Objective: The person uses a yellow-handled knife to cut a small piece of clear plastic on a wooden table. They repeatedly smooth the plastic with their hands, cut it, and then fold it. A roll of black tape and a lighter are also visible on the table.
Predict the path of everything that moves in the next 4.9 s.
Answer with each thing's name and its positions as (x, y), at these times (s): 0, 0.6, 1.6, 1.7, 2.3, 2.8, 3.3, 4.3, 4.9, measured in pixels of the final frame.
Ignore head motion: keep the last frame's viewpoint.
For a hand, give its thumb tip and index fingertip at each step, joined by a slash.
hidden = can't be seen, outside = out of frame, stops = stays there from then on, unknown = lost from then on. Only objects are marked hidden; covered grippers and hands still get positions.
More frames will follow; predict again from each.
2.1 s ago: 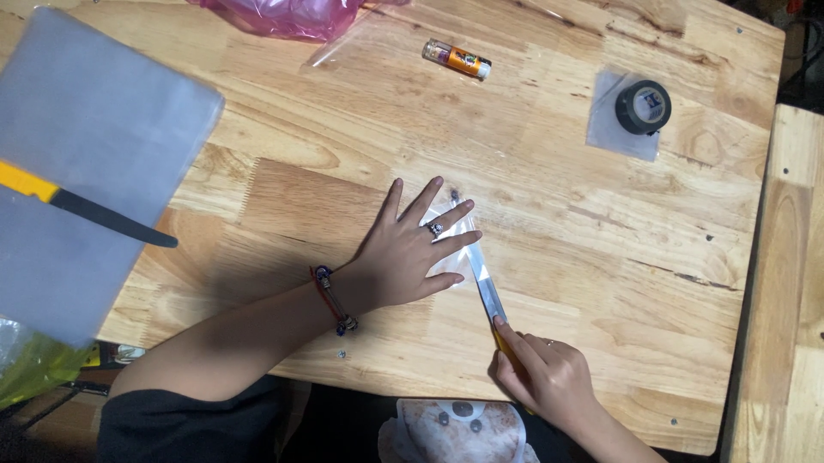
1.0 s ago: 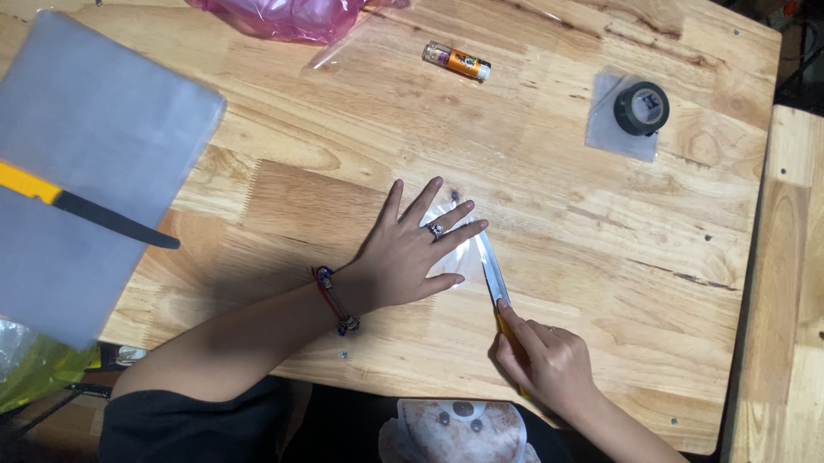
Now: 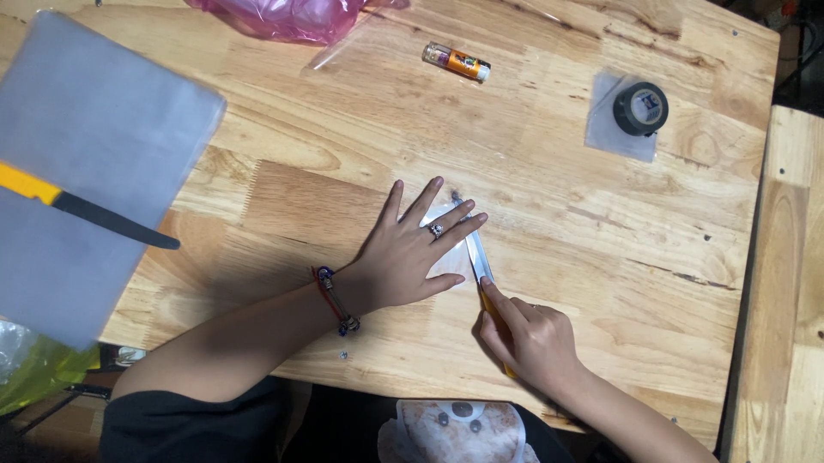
yellow-handled knife with shiny blade: (487, 293) (493, 296) (520, 256) stops
small clear plastic piece: (451, 244) (451, 244) (451, 244) (451, 244) (456, 239) (462, 240) (490, 225) (512, 226) (537, 221)
left hand: (465, 282)/(484, 217) (464, 282)/(481, 216) (459, 279)/(475, 210) (458, 280)/(471, 210) (459, 279)/(459, 258) (468, 281)/(450, 277) (466, 273)/(460, 264) (451, 211)/(463, 211) (454, 215)/(461, 208)
right hand: (495, 310)/(486, 281) (502, 314)/(495, 286) (519, 281)/(521, 258) (517, 279)/(522, 258) (466, 248)/(475, 222) (475, 233)/(486, 228) (532, 198)/(537, 193) (519, 232)/(522, 205) (542, 214)/(547, 213)

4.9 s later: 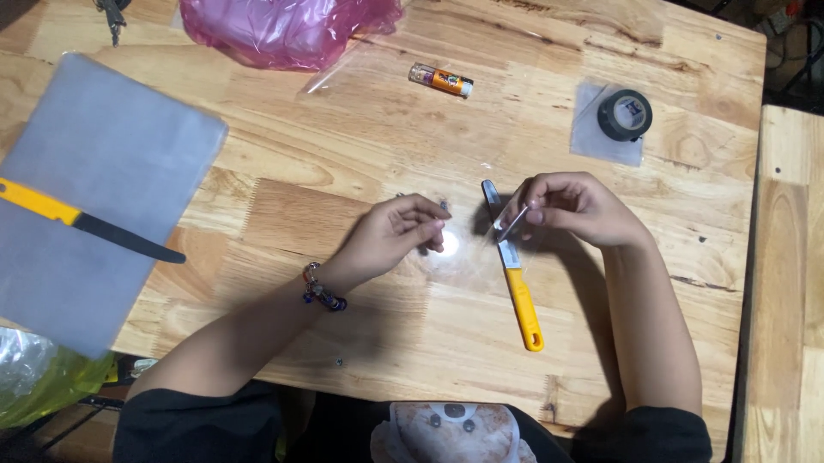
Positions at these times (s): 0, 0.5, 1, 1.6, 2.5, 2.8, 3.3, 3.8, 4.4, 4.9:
small clear plastic piece: (510, 225) (538, 203) (557, 207) (601, 150) (627, 115) (615, 121) (618, 122) (609, 121) stops
black tape roll: (624, 116) (624, 116) (624, 116) (624, 116) (634, 114) (634, 112) (681, 89) (625, 110) (617, 111) (614, 110)
right hand: (523, 219)/(528, 219) (544, 182)/(551, 190) (569, 190)/(583, 189) (653, 114)/(669, 113) (617, 139)/(631, 125) (623, 136)/(637, 122) (679, 113)/(686, 109) (619, 135)/(633, 121) (616, 130)/(627, 117) (722, 109)/(703, 84)

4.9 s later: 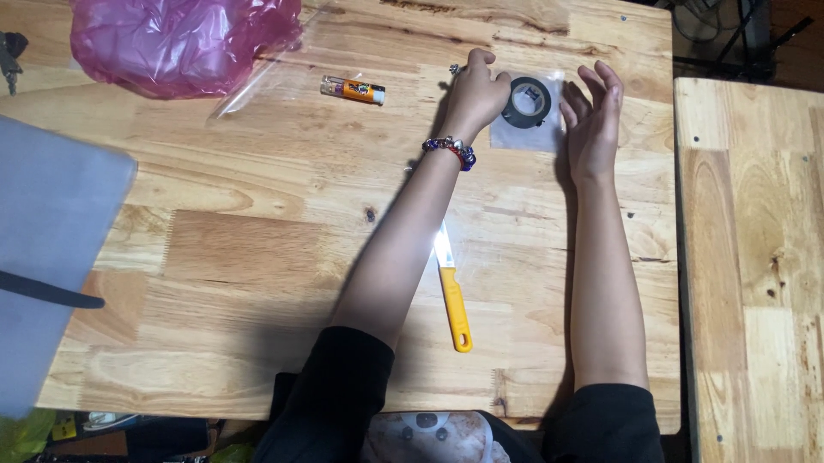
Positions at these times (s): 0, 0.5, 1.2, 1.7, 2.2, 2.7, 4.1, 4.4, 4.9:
orange lighter: (353, 90) (353, 90) (353, 90) (353, 90) (314, 31) (283, 50) (272, 67) stops
larger clear plastic sheet: (304, 107) (304, 107) (304, 107) (304, 107) (304, 107) (358, 147) (375, 235) (359, 244) (370, 235)
left hand: (504, 73)/(491, 59) (319, 23)/(345, 18) outside/(273, 21) (304, 21)/outside (322, 45)/(318, 40) (294, 60)/(276, 44) (348, 286)/(341, 214) stops
right hand: (616, 90)/(599, 68) (613, 120)/(616, 103) (645, 110)/(624, 91) (646, 127)/(644, 102) (477, 125)/(466, 104) (416, 208)/(411, 197) (535, 230)/(522, 229) (392, 276)/(373, 265) (396, 268)/(383, 226)

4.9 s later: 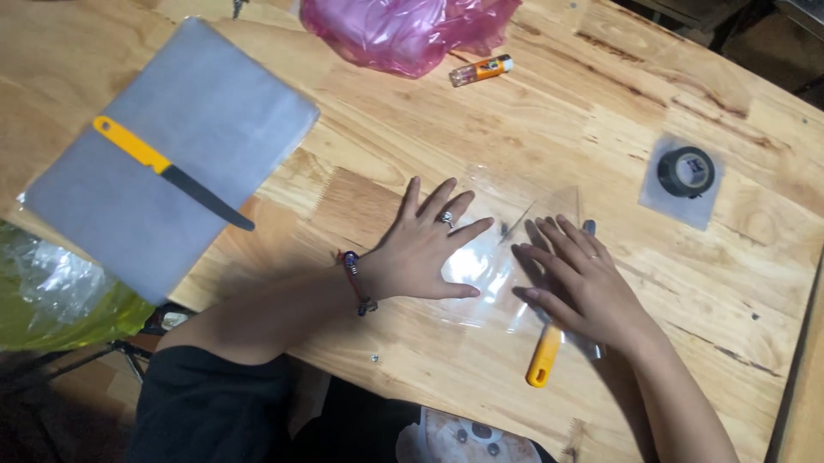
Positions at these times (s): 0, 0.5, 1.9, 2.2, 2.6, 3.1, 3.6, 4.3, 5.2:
larger clear plastic sheet: (515, 255) (511, 256) (506, 247) (505, 247) (505, 245) (510, 246) (503, 245) (513, 245) (486, 241)
left hand: (477, 297)/(488, 222) (469, 285)/(487, 212) (461, 275)/(469, 194) (463, 276)/(469, 191) (462, 274)/(470, 191) (461, 270)/(477, 211) (448, 254)/(460, 200) (454, 231)/(478, 210) (452, 228)/(464, 216)
right hand: (528, 294)/(524, 249) (496, 283)/(492, 235) (521, 276)/(525, 238) (528, 279)/(531, 232) (529, 279)/(530, 231) (545, 278)/(537, 223) (525, 272)/(521, 221) (550, 256)/(553, 214) (520, 239)/(521, 209)

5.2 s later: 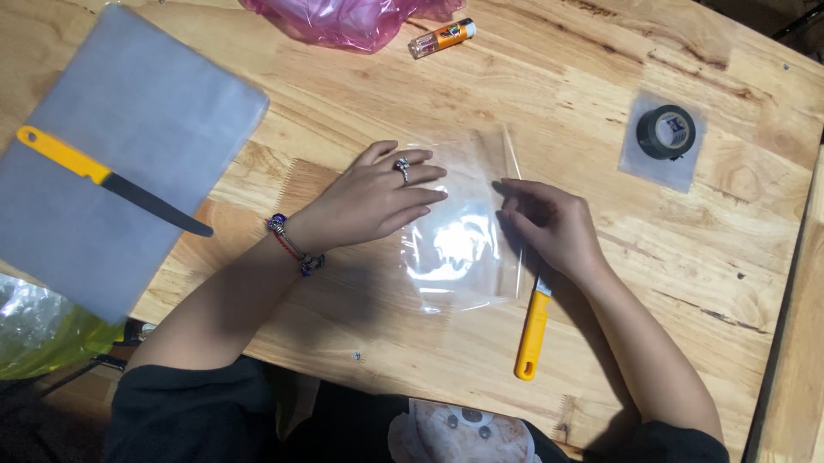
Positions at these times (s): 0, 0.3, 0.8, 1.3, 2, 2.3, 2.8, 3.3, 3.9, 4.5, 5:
larger clear plastic sheet: (463, 223) (472, 223) (474, 220) (459, 212) stops
left hand: (427, 211)/(439, 197) (428, 248)/(443, 179) (418, 189)/(420, 154) (420, 191)/(421, 123) (418, 202)/(417, 119) (417, 201)/(417, 117) (431, 261)/(451, 197) (426, 268)/(451, 196) (492, 228)/(496, 187) (499, 250)/(512, 224) (495, 254)/(520, 247)
right hand: (502, 216)/(501, 183) (514, 213)/(513, 184) (521, 216)/(522, 179) (513, 228)/(482, 204) (481, 264)/(477, 193) (478, 262)/(474, 193) (474, 263)/(472, 194) (474, 268)/(493, 168) (477, 273)/(496, 165) (507, 204)/(505, 146) (516, 172)/(504, 135)

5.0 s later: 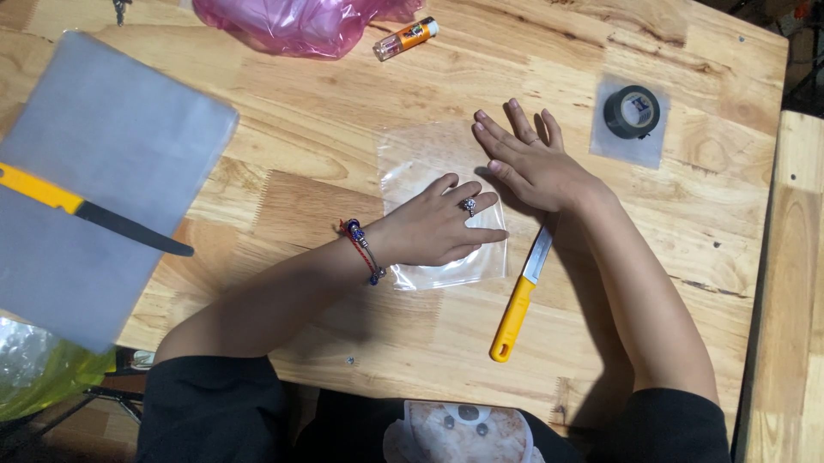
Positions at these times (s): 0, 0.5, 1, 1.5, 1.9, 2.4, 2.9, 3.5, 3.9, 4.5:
left hand: (477, 246)/(500, 236) (475, 251)/(502, 262) (476, 264)/(505, 274) (474, 268)/(504, 274) (483, 274)/(505, 271) (490, 283)/(512, 268) (489, 284)/(517, 267) (494, 271)/(514, 252) stops
right hand: (490, 163)/(476, 128) (486, 164)/(475, 126) (485, 164)/(474, 124) (485, 158)/(474, 121) (485, 155)/(473, 118) (449, 196)/(433, 160) (460, 185)/(446, 145) (462, 181)/(446, 149) (491, 182)/(491, 170) (493, 179)/(493, 162)

